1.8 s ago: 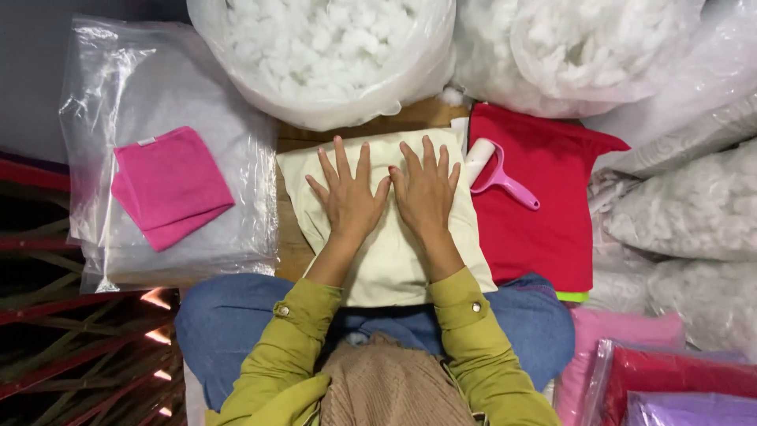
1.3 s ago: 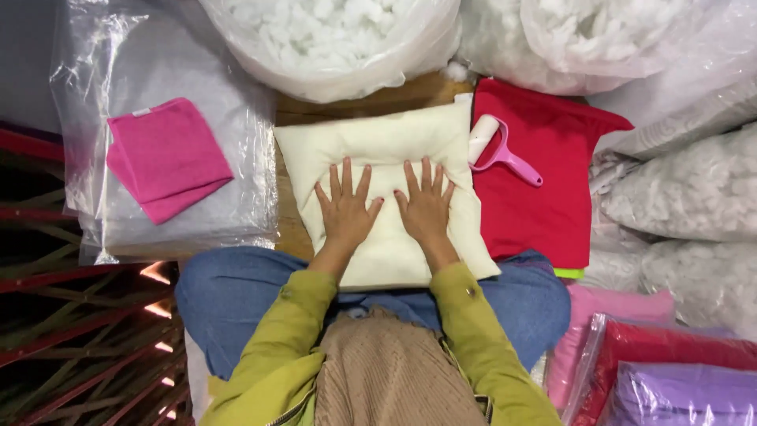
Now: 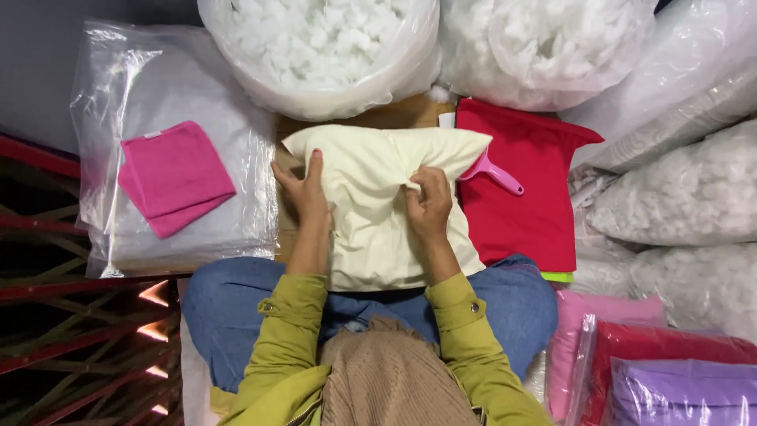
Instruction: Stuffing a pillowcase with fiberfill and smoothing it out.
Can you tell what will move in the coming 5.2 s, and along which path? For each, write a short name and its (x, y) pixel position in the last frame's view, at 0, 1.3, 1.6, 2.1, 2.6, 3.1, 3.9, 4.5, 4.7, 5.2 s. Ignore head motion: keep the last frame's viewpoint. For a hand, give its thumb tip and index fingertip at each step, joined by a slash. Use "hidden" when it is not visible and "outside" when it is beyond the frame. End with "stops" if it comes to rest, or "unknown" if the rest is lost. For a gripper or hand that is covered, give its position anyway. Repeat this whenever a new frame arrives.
cream pillowcase: (383, 206) (406, 285) (360, 202) (360, 201) (349, 198) (344, 191) (362, 199) (364, 196) (364, 195) (366, 184)
left hand: (324, 155)/(284, 156) (314, 232)/(305, 200) (313, 205)/(272, 171) (362, 207)/(349, 187) (351, 192)/(338, 165) (348, 193)/(335, 170) (369, 184)/(360, 176) (354, 156)/(343, 135) (361, 175)/(349, 153) (389, 230)/(375, 232)
right hand: (400, 183)/(409, 182) (600, 272)/(615, 246) (432, 157)/(458, 117) (376, 198)/(384, 174) (369, 172)/(372, 146) (371, 212)/(374, 187) (381, 193)/(383, 179) (391, 150)/(400, 124) (392, 173)/(396, 150) (401, 247)/(397, 228)

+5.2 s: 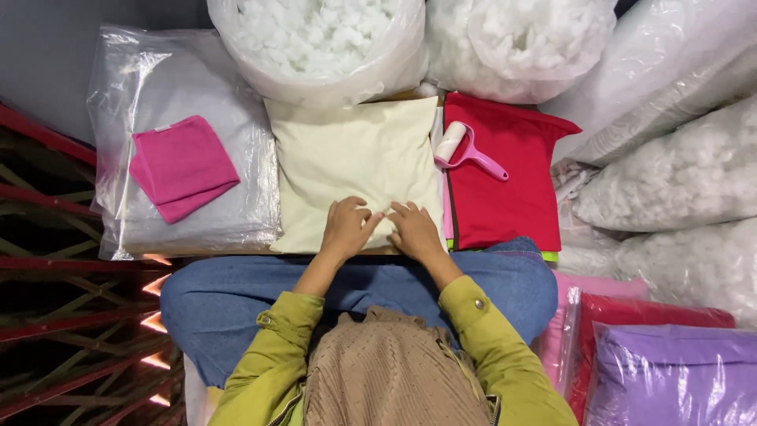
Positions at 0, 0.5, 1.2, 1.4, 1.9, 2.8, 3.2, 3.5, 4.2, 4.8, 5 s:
cream pillowcase: (358, 175) (390, 161) (395, 139) (421, 94) (375, 122) (379, 151) (380, 144) (383, 148) stops
left hand: (381, 217)/(368, 222) (350, 168)/(353, 161) (274, 79)/(275, 68) (285, 82)/(282, 62) (288, 96)/(283, 93) (352, 156)/(351, 148) (362, 154)/(363, 151) (365, 162)/(366, 161) (357, 164)/(367, 163) (354, 156)/(357, 173) (360, 164)/(363, 173)
right hand: (394, 237)/(389, 218) (417, 199)/(420, 159) (530, 86)/(527, 89) (574, 79)/(566, 78) (507, 106)/(502, 106) (389, 152)/(386, 148) (369, 158)/(370, 136) (366, 155)/(365, 152) (369, 149)/(369, 153) (360, 155)/(364, 158) (367, 156)/(369, 158)

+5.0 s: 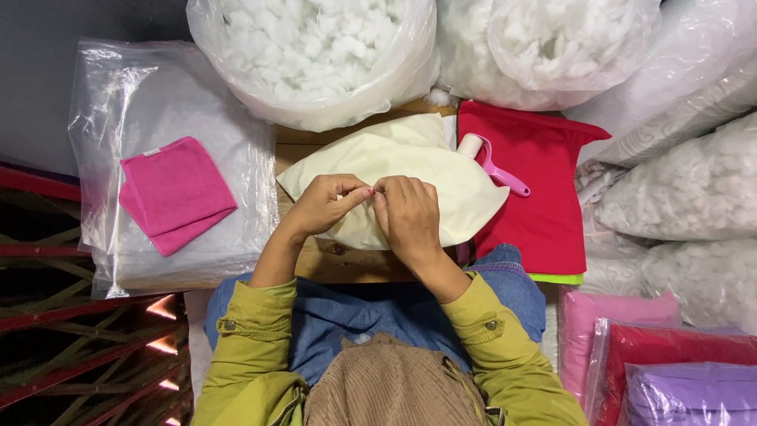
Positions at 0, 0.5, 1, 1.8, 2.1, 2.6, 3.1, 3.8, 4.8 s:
cream pillowcase: (393, 181) (390, 185) (384, 179) (368, 172) (374, 161) (377, 199) (386, 200) (369, 193) (400, 183)
left hand: (366, 193)/(370, 202) (366, 213)/(363, 217) (343, 188)/(344, 188) (288, 162)/(283, 159) (299, 153)/(293, 151) (328, 237)/(321, 229) (361, 230)/(360, 217) (328, 141)/(339, 148) (244, 162)/(274, 157)
right hand: (374, 189)/(377, 190) (383, 209)/(385, 177) (409, 184)/(414, 163) (443, 202)/(443, 164) (473, 146)/(465, 139) (444, 216)/(439, 203) (455, 186)/(452, 186) (419, 168)/(419, 170) (557, 139)/(534, 113)

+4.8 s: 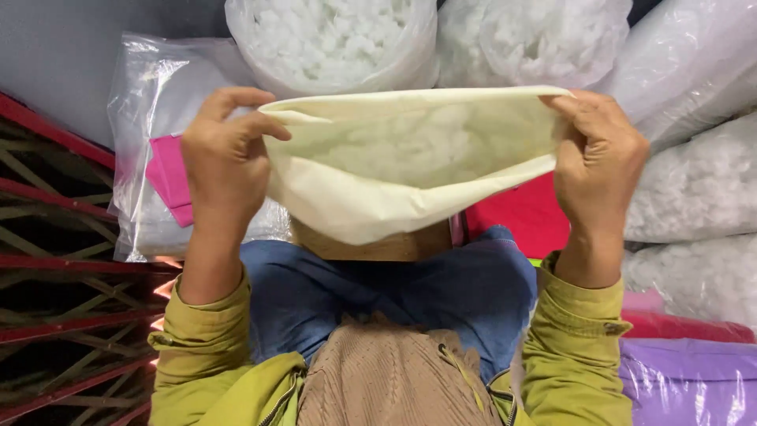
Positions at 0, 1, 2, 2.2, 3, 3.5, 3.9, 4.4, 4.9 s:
cream pillowcase: (402, 160) (381, 186) (377, 188) (382, 191) (379, 191) stops
left hand: (260, 139)/(288, 134) (353, 198)/(349, 174) (388, 185)/(380, 172) (392, 190)/(383, 159) (383, 168)/(382, 137) (336, 79)/(322, 8) (332, 68)/(330, 56) (338, 59)/(326, 17) (309, 21)/(286, 3)
right hand: (547, 127)/(526, 103) (442, 191)/(430, 166) (416, 170)/(417, 158) (394, 183)/(399, 154) (395, 172)/(398, 149) (348, 59)/outside (377, 70)/(363, 50) (362, 59)/(361, 4) (370, 16)/outside

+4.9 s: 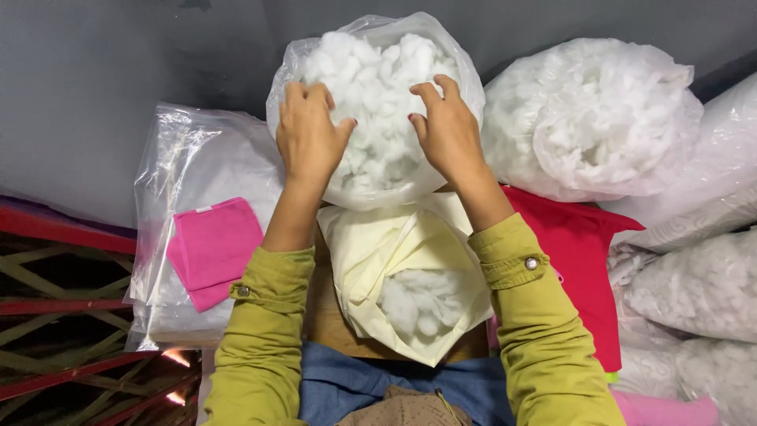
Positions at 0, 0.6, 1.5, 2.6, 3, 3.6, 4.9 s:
handful of white fiberfill: hidden (381, 90) (389, 95) (423, 301) (428, 312) (428, 312) hidden
left hand: (350, 125)/(329, 111) (345, 89)/(355, 84) (360, 104)/(369, 94) (413, 313)/(413, 305) (413, 313)/(407, 299) (387, 236)/(384, 205) (414, 302)/(416, 288)
right hand: (413, 124)/(413, 93) (428, 101)/(418, 90) (422, 114)/(418, 111) (442, 316)/(435, 298) (460, 329)/(458, 289) (423, 255)/(422, 219) (454, 314)/(461, 290)

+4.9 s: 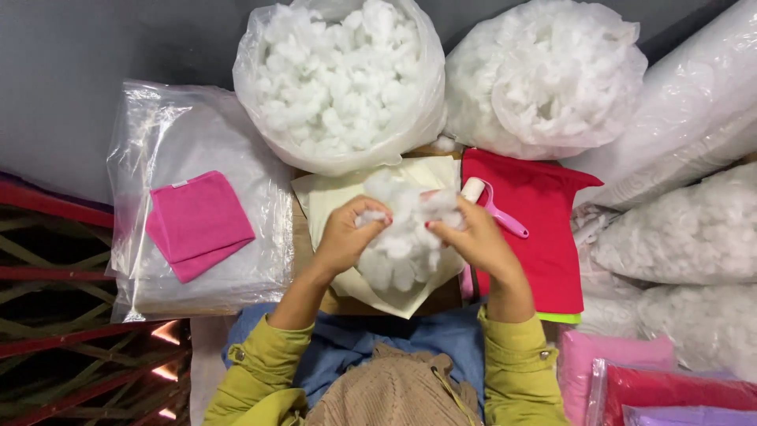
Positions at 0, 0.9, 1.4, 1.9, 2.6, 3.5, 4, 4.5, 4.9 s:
handful of white fiberfill: (406, 225) (405, 241) (393, 255) (396, 247) (399, 232) hidden hidden hidden hidden
left hand: (387, 222)/(389, 210) (412, 259)/(396, 241) (387, 284)/(388, 234) (383, 276)/(384, 229) (376, 221)/(375, 227) (374, 254)/(375, 220) (390, 264)/(380, 223) (392, 267)/(386, 226) (389, 284)/(383, 232)
right hand: (424, 229)/(430, 209) (423, 237)/(429, 228) (399, 238)/(394, 216) (409, 264)/(411, 221) (420, 223)/(419, 203) (388, 241)/(388, 212) (387, 239)/(383, 208) (389, 226)/(389, 199) (394, 241)/(393, 207)

